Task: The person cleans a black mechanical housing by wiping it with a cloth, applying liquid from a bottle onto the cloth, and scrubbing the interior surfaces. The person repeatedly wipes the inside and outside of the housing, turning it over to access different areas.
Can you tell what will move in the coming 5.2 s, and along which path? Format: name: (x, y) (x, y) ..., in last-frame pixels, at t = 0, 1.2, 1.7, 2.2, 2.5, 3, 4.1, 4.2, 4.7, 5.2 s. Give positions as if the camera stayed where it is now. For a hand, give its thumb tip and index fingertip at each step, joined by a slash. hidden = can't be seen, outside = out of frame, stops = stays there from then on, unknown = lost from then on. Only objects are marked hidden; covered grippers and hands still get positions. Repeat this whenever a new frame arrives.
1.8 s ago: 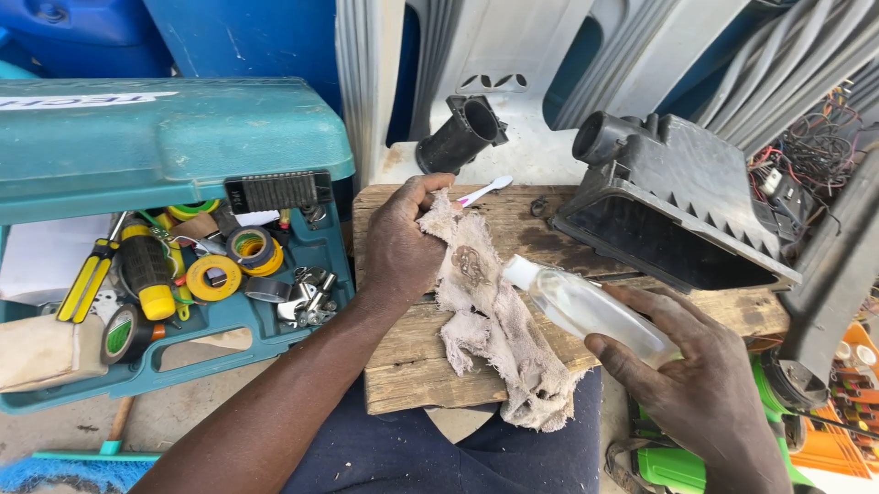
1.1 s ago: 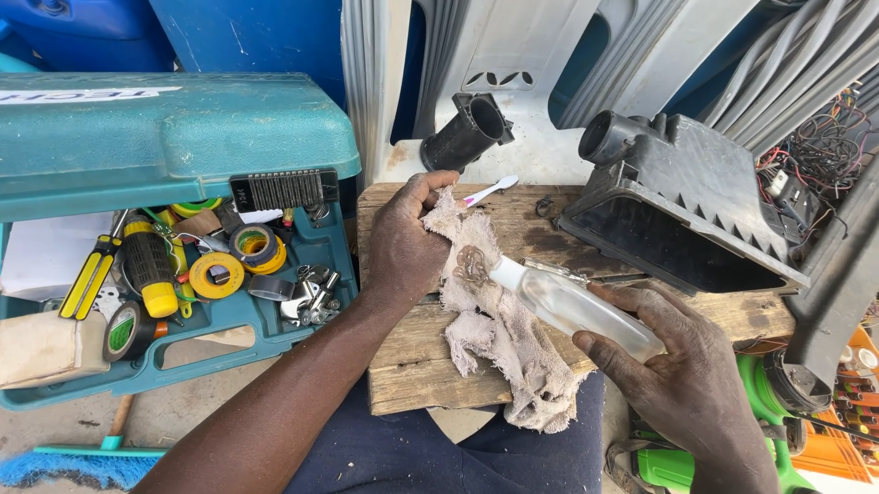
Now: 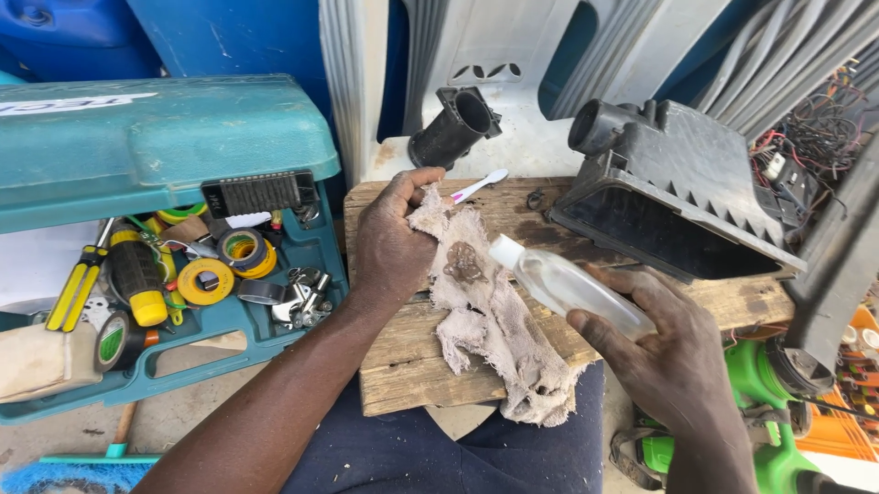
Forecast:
pale pink ragged cloth: (489, 310) (503, 332) (498, 326) (501, 324) (505, 321) (506, 320) (566, 353) (565, 354) (572, 372) (550, 334)
clear bottle with white cap and colourful label: (570, 288) (530, 267) (552, 89) (526, 114) (533, 135) stops
left hand: (448, 208)/(444, 173) (459, 273)/(487, 173) (473, 220)/(464, 160) (473, 222)/(462, 167) (477, 221)/(465, 164) (506, 244)/(501, 196) (572, 315)/(557, 303) (583, 335)/(555, 300) (584, 321)/(579, 329) (552, 231)/(550, 239)
right hand: (575, 315)/(587, 278) (561, 279)/(556, 245) (535, 128)/(588, 74) (521, 147)/(563, 100) (533, 147)/(532, 111) (528, 303)/(538, 327) (583, 320)/(573, 289) (579, 314)/(578, 301) (581, 370)/(570, 332) (582, 366)/(569, 354)

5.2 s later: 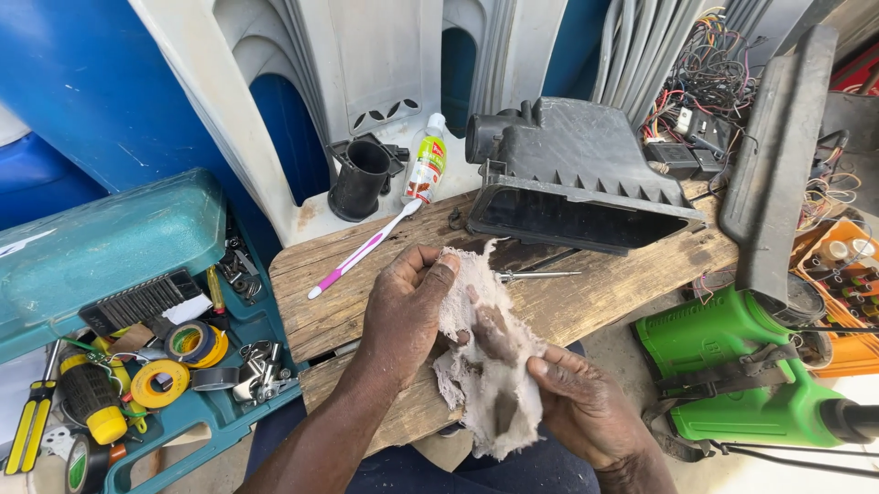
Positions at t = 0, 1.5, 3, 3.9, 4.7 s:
pale pink ragged cloth: (488, 350) (553, 341) (584, 347) (572, 348) (568, 323)
black plastic air filter housing: (574, 176) (579, 171) (611, 188) (588, 189) (589, 149)
thin clear-handled tester screwdriver: (519, 274) (519, 274) (366, 275) (198, 323) (231, 287)
left hand: (454, 257)/(459, 264) (498, 202)/(526, 175) (329, 312)/(330, 275) (223, 365)/(229, 337) (507, 173)/(538, 130)
right hand: (533, 369)/(519, 361) (482, 215)/(512, 207) (517, 217)/(536, 173) (505, 212)/(524, 189) (489, 216)/(513, 203)

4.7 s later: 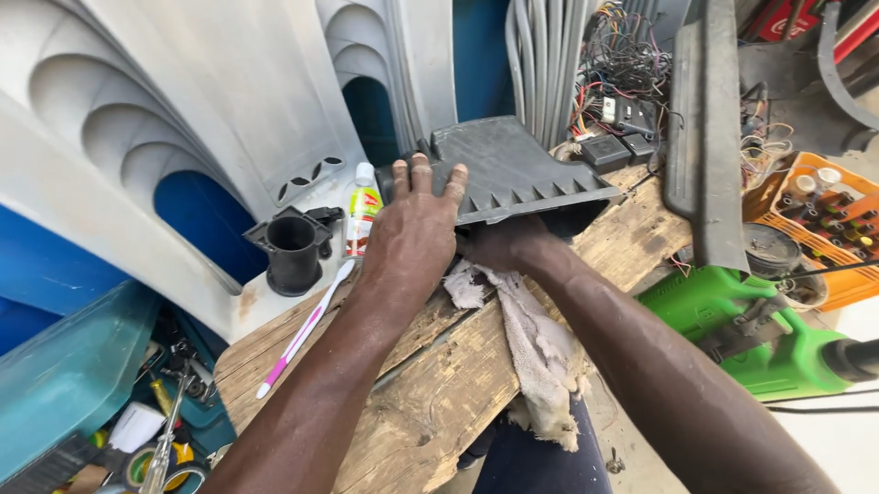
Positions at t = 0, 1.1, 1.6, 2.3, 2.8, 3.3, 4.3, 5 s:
pale pink ragged cloth: (533, 343) (525, 333) (529, 329) (537, 341) (544, 364) (542, 309) (551, 319) (550, 317)
black plastic air filter housing: (501, 185) (494, 178) (492, 177) (482, 184) (484, 183) (497, 177) (502, 178) (506, 185)
left hand: (440, 216)/(459, 170) (431, 211)/(453, 166) (426, 209)/(454, 165) (426, 217)/(446, 172) (433, 235)/(450, 167) (419, 229)/(445, 162) stops
right hand: (432, 261)/(459, 237) (436, 262)/(480, 206) (430, 248)/(470, 199) (452, 256)/(503, 200) (431, 277)/(486, 205) (420, 302)/(434, 260) (450, 271)/(435, 257) (447, 309)/(439, 238)

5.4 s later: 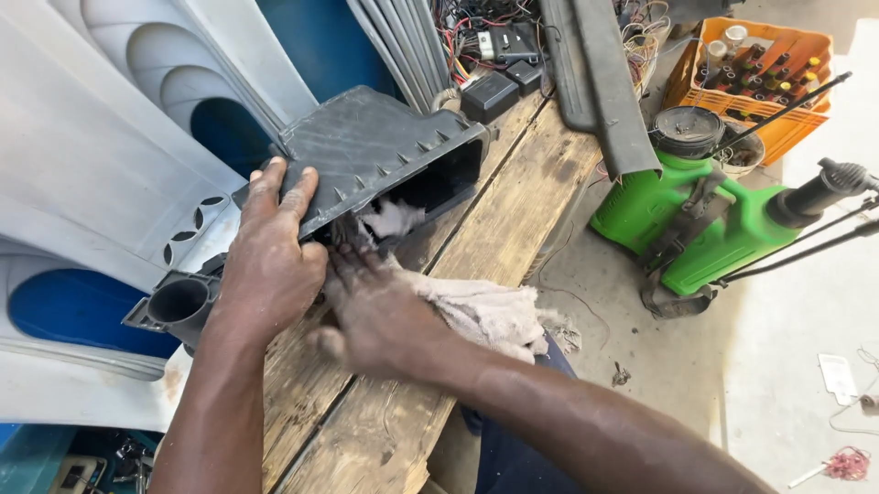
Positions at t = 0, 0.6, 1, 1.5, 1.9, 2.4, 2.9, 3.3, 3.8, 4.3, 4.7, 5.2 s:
pale pink ragged cloth: (467, 305) (485, 341) (492, 352) (487, 333) (492, 355) (494, 377) (494, 374) (508, 348) (488, 377) (482, 379) (492, 354) (483, 343)
black plastic air filter housing: (378, 172) (355, 178) (353, 183) (349, 175) (351, 160) (371, 190) (362, 195) (374, 190) (375, 185) (371, 193) (377, 189) (353, 191)
left hand: (300, 248)/(309, 168) (303, 252)/(311, 182) (300, 257)/(309, 184) (310, 256)/(263, 245) (294, 141)/(267, 141) (318, 188)/(348, 97) (302, 175)/(316, 89) (305, 168)/(325, 89) (289, 160)/(327, 89) (300, 159)/(332, 85) (296, 157)/(337, 99) (295, 156)/(229, 59)
right hand: (314, 328)/(336, 283) (349, 223)/(394, 167) (361, 267)/(423, 189) (358, 205)/(387, 193) (378, 257)/(377, 207) (387, 257)/(368, 214) (424, 308)/(397, 270) (401, 218)/(387, 187) (398, 273)/(389, 247) (391, 276)/(404, 262) (384, 250)/(363, 227) (413, 256)/(395, 264)

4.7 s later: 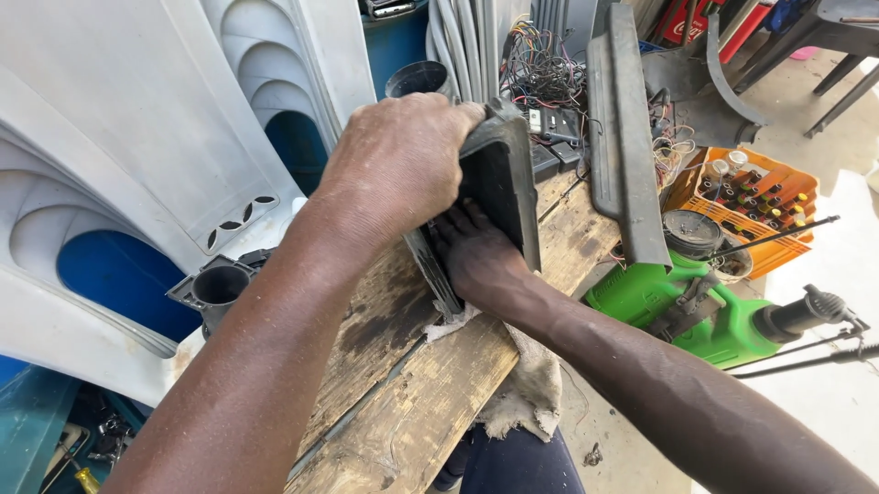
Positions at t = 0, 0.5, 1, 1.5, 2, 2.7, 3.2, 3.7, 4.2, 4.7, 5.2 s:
pale pink ragged cloth: (525, 373) (521, 359) (501, 403) (471, 418) (467, 419) (467, 423) (404, 460) (465, 380) (461, 415) (465, 411) (422, 329)
black plastic air filter housing: (470, 200) (458, 196) (437, 209) (444, 219) (440, 212) (445, 212) (425, 275) (449, 286) (477, 280) (482, 277) (485, 275)
left hand: (442, 155)/(480, 120) (451, 152)/(430, 70) (374, 201)/(404, 158) (400, 196)/(422, 167) (387, 186)/(408, 150) (402, 183)/(416, 163) (489, 169)/(500, 181) (518, 260)/(516, 254) (520, 256)/(521, 250) (526, 260)/(522, 251) (527, 251)/(528, 245)
right hand: (447, 258)/(428, 235) (476, 267)/(452, 273) (443, 328)/(433, 278) (453, 311)/(453, 274) (462, 351)/(432, 299) (471, 344)/(448, 303) (327, 385)/(314, 377) (497, 280)/(487, 273) (419, 365)/(449, 333) (406, 354)/(428, 300) (395, 419)/(406, 351)

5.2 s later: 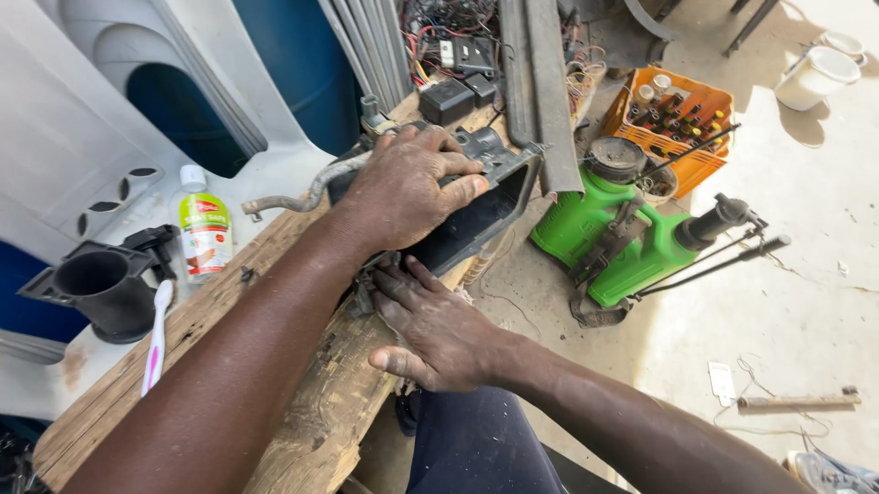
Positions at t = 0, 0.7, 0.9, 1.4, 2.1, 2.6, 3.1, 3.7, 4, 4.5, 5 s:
pale pink ragged cloth: (385, 274) (459, 350) (468, 338) (463, 352) (469, 335) (480, 319) (442, 324) (469, 332) (475, 330) (477, 307) (476, 326)
black plastic air filter housing: (442, 209) (435, 217) (435, 217) (430, 225) (431, 224) (425, 224) (435, 212) (434, 216) (440, 220) (452, 203) (447, 211)
left hand: (481, 175)/(482, 171) (484, 184)/(485, 175) (482, 186)/(479, 178) (488, 188)/(483, 178) (479, 183)/(480, 180) (479, 194)/(478, 187) (484, 195)/(478, 169) (480, 182)/(479, 169) (471, 173)/(473, 182) (471, 156)/(479, 169) (472, 164)/(476, 172)
right hand: (371, 366)/(372, 300) (400, 266)/(443, 232) (424, 276)/(466, 229) (418, 281)/(468, 212) (465, 256)/(490, 230) (509, 196)/(495, 192) (431, 309)/(404, 264) (480, 265)/(456, 241) (471, 249)/(461, 259) (379, 278)/(379, 254) (385, 317)/(383, 267)

